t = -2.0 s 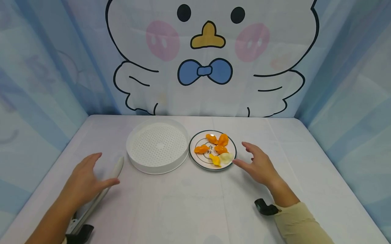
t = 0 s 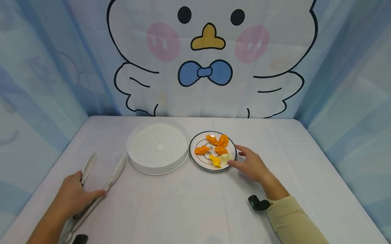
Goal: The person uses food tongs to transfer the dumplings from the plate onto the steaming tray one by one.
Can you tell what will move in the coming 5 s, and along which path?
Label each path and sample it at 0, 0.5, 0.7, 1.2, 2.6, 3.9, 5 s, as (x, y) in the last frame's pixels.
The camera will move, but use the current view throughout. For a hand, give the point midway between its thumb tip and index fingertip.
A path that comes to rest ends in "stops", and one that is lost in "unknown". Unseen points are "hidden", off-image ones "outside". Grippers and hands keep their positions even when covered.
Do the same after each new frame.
white and metal food tongs: (96, 188) (96, 188) (95, 188) (96, 185) (102, 163) (128, 154) (157, 152)
left hand: (96, 180) (98, 183) (99, 183) (98, 183) (102, 169) (129, 162) (152, 157)

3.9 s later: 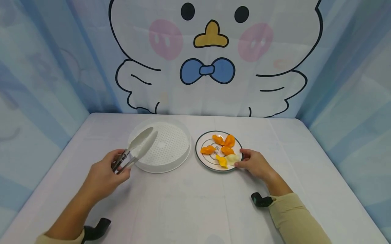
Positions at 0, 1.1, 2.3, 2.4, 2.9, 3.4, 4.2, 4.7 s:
white and metal food tongs: (131, 152) (160, 151) (182, 156) (182, 156) (189, 155) (193, 153) (196, 155) (197, 155)
left hand: (130, 160) (154, 156) (174, 159) (175, 159) (181, 159) (184, 156) (187, 157) (189, 157)

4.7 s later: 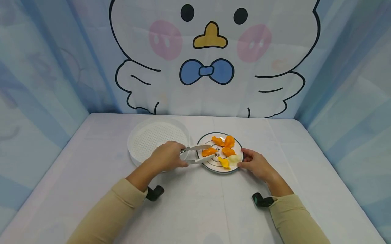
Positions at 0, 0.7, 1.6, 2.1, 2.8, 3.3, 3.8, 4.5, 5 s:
white and metal food tongs: (196, 155) (197, 154) (176, 138) (164, 136) (160, 139) (163, 140) (163, 139) (177, 146) (192, 153)
orange dumpling: (209, 152) (209, 152) (195, 132) (182, 128) (176, 132) (179, 135) (180, 138) stops
left hand: (188, 157) (188, 157) (170, 142) (158, 140) (155, 142) (158, 145) (158, 142) (171, 149) (185, 156)

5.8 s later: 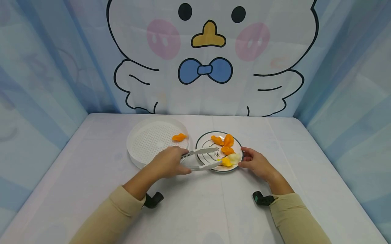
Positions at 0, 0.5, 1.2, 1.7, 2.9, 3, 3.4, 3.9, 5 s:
white and metal food tongs: (199, 159) (203, 163) (206, 163) (206, 162) (197, 153) (194, 151) (181, 144) (167, 141) (163, 146)
yellow dumpling: (226, 162) (226, 162) (226, 162) (224, 160) (221, 151) (218, 148) (205, 141) (190, 136) (183, 144)
left hand: (192, 161) (195, 164) (199, 164) (198, 164) (191, 157) (188, 156) (174, 149) (160, 145) (156, 150)

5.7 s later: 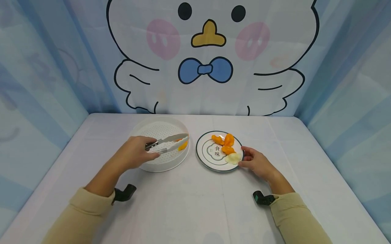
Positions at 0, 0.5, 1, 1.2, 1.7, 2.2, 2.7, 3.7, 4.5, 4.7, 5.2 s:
white and metal food tongs: (166, 144) (182, 147) (196, 150) (198, 150) (207, 149) (211, 149) (212, 149) (211, 151) (196, 142) (190, 139) (174, 133)
orange dumpling: (228, 150) (228, 150) (228, 150) (228, 150) (228, 150) (228, 150) (228, 150) (229, 150) (215, 138) (209, 135) (196, 127)
left hand: (160, 148) (174, 151) (187, 153) (190, 152) (197, 151) (202, 150) (203, 150) (203, 151) (189, 145) (182, 141) (167, 137)

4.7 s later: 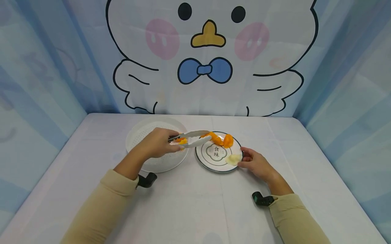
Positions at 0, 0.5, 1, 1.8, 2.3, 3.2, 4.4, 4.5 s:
white and metal food tongs: (189, 140) (174, 134) (164, 132) (156, 134) (157, 133) (183, 137) (201, 141) (202, 141)
orange dumpling: (208, 136) (195, 128) (184, 125) (174, 128) (169, 138) (169, 138) hidden hidden
left hand: (182, 142) (166, 137) (156, 135) (149, 137) (150, 137) (175, 140) (194, 142) (194, 142)

